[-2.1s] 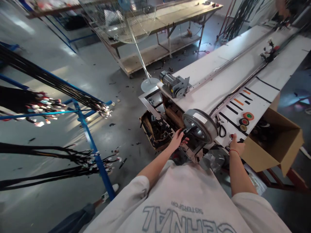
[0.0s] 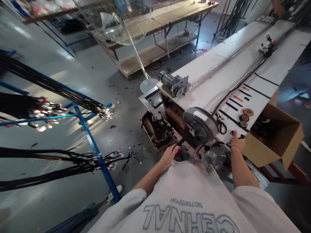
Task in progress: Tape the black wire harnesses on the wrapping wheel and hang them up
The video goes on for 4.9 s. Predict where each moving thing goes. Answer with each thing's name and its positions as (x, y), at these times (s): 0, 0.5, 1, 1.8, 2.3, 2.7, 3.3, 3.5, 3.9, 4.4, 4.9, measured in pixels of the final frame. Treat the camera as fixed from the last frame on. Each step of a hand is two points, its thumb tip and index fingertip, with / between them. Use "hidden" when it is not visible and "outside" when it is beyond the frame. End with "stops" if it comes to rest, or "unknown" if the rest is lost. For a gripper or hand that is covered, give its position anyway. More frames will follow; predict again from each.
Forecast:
left hand: (179, 146)/(180, 151) (188, 135)/(187, 143) unknown

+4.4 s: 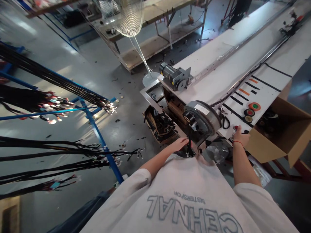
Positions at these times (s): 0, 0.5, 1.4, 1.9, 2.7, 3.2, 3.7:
left hand: (191, 140)/(192, 146) (184, 139)/(186, 144) (188, 126)/(190, 134) (183, 140)/(182, 145) (188, 129)/(186, 135) (188, 125)/(190, 129) (198, 127)/(193, 130)
right hand: (238, 127)/(243, 134) (237, 126)/(243, 134) (238, 126)/(244, 134) (237, 127)/(243, 134) (237, 126)/(246, 133) (190, 93)/(194, 99) (217, 123)/(217, 122)

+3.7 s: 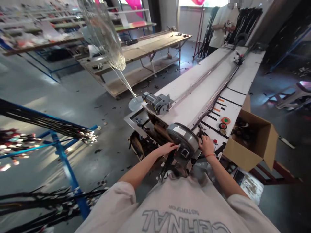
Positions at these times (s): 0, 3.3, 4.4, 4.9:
black wire harness: (198, 123) (174, 157) (166, 175) (175, 156)
black-handled scissors: (201, 133) (204, 140) (204, 140) hidden
left hand: (180, 146)/(177, 150) (168, 160)/(164, 171) (162, 167)/(171, 179) (177, 163)/(175, 170)

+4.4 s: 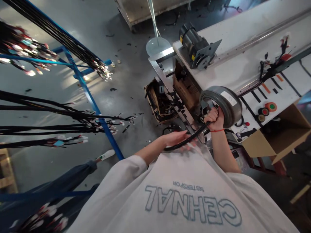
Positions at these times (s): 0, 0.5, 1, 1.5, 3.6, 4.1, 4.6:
black wire harness: (190, 138) (203, 124) (189, 124) (196, 120) (183, 131) (171, 134) (75, 151)
left hand: (189, 130)/(195, 143) (204, 132)/(200, 136) (169, 135)/(169, 136) (193, 126)/(192, 130) (181, 128)/(180, 143) (173, 135)/(167, 147) unknown
right hand: (217, 105)/(217, 115) (211, 106)/(210, 115) (213, 103)/(213, 103) (203, 109)/(203, 112) unknown

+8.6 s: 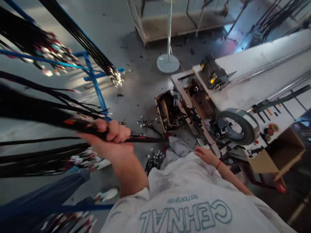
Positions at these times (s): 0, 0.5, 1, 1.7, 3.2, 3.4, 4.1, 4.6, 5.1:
black wire harness: (114, 135) (235, 148) (251, 144) (240, 151) (217, 132) (223, 130) (218, 123) (215, 127) (216, 128)
left hand: (67, 120)/(100, 131) (235, 149)/(227, 159) (247, 149)/(242, 147) (234, 143)/(232, 123) (215, 133)/(214, 139) (225, 132)/(219, 134) (222, 121)/(215, 124) (217, 128)/(211, 131) (215, 130)/(211, 133)
right hand: (195, 153)/(194, 154) (299, 148)/(286, 147) (279, 128)/(268, 133) (243, 135)/(238, 138) unknown

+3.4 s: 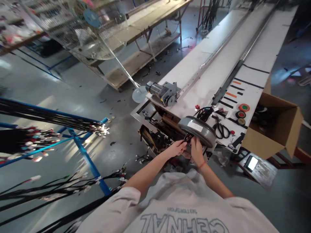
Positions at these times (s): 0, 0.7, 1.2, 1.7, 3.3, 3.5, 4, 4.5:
black wire harness: (187, 140) (183, 134) (182, 139) (182, 140) (187, 144) (183, 138) (186, 137) (185, 142)
left hand: (189, 142)/(186, 146) (185, 131)/(182, 136) (180, 142)/(179, 147) (179, 145)/(178, 149) (185, 148)/(186, 148) (178, 140)/(182, 145) (181, 140)/(183, 145) (187, 144)/(188, 149)
right hand: (191, 140)/(189, 136) (203, 126)/(202, 132) (188, 143)/(187, 143) (188, 142)/(189, 142) (188, 137)/(189, 136) (190, 147)/(192, 138) (191, 141)/(192, 140) (184, 141)/(181, 137)

